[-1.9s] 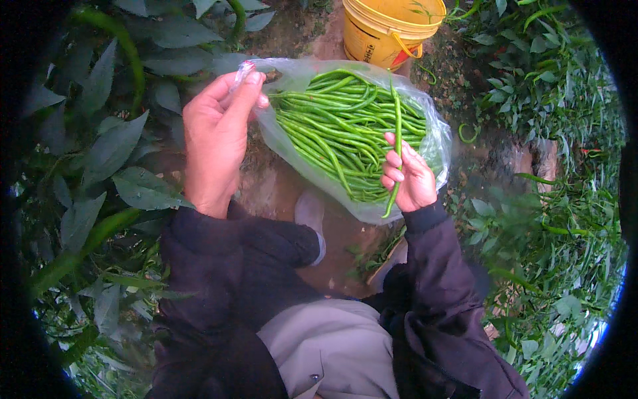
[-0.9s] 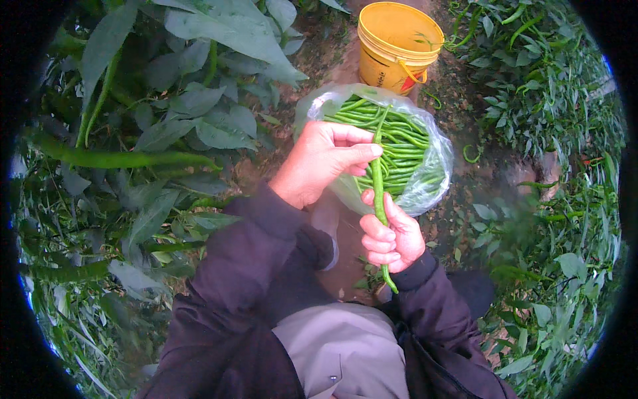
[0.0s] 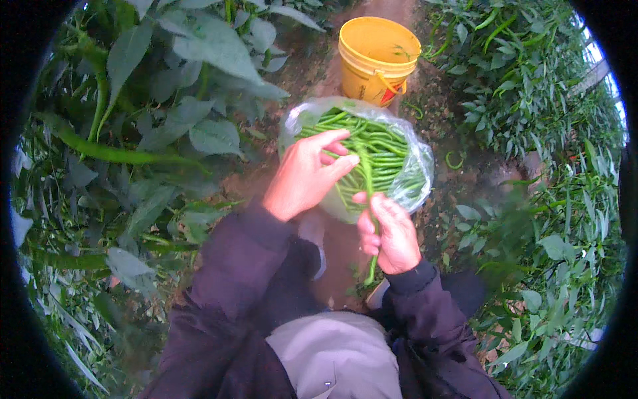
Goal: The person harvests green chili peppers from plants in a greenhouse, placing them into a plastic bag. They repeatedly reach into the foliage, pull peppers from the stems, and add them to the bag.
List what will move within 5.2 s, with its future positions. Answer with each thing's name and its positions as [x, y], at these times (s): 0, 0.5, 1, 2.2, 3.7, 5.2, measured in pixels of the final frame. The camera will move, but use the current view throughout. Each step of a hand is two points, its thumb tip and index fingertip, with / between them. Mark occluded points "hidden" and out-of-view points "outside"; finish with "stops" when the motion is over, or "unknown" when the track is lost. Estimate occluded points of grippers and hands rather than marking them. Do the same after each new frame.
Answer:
single long green chili pepper: [371, 204] [401, 57] hidden hidden hidden hidden
left hand: [353, 160]/[348, 135] [320, 127]/[308, 109] [311, 157]/[299, 133] [361, 297]/[364, 261] [352, 275]/[345, 256] [280, 103]/[269, 86]
right hand: [383, 189]/[365, 189] [413, 70]/[437, 45] [358, 291]/[366, 276] [328, 325]/[320, 313] [355, 235]/[355, 216] [444, 149]/[442, 145]

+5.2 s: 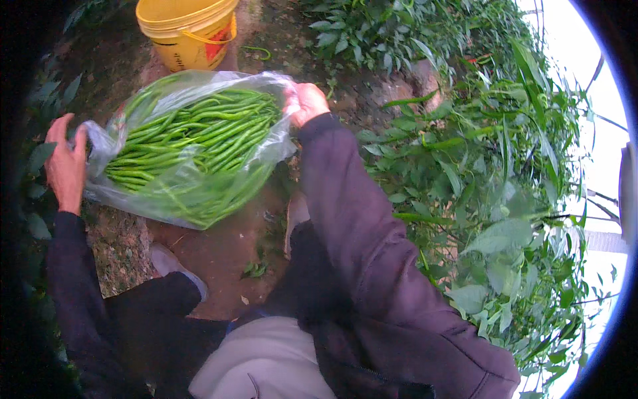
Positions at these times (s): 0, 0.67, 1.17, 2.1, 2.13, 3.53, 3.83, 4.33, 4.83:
clear plastic bag of green chili peppers: [191, 148] [207, 147] [199, 149] [186, 148] stops
left hand: [81, 134]/[67, 122] [134, 149]/[136, 121] [116, 157]/[105, 147] [112, 113]/[74, 96] [116, 120]/[81, 95] [184, 323]/[149, 300] [185, 391]/[158, 388] outside outside
right hand: [292, 87]/[287, 83] [293, 85]/[288, 79] [288, 85]/[282, 78] [274, 102]/[304, 81] [268, 104]/[293, 84] [226, 97]/[229, 73] [284, 201]/[291, 190] [203, 325]/[183, 301] [209, 330]/[201, 314]

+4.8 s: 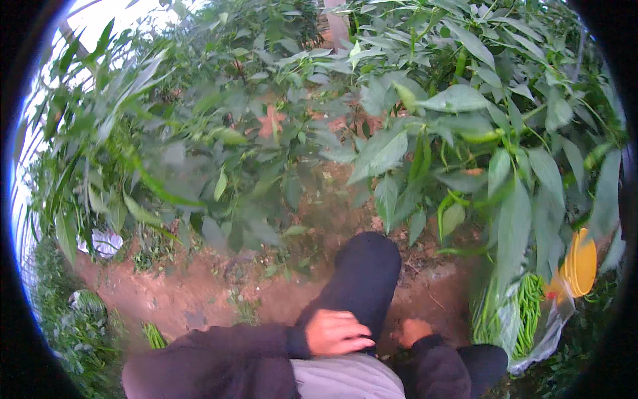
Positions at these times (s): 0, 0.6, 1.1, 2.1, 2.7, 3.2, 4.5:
pair of long green chili peppers: hidden hidden hidden [419, 175] [415, 219] [404, 245] [431, 304]
left hand: [364, 341]/[363, 333] [376, 304]/[372, 301] [350, 303]/[346, 301] [426, 135]/[422, 132] [435, 131]/[431, 138] [428, 126]/[450, 150] [429, 316]/[431, 311]
right hand: [392, 337]/[402, 329] [377, 305]/[383, 302] [374, 319]/[385, 314] [351, 327]/[362, 321] [428, 267]/[424, 250] [397, 266]/[382, 260] [404, 316]/[404, 305]

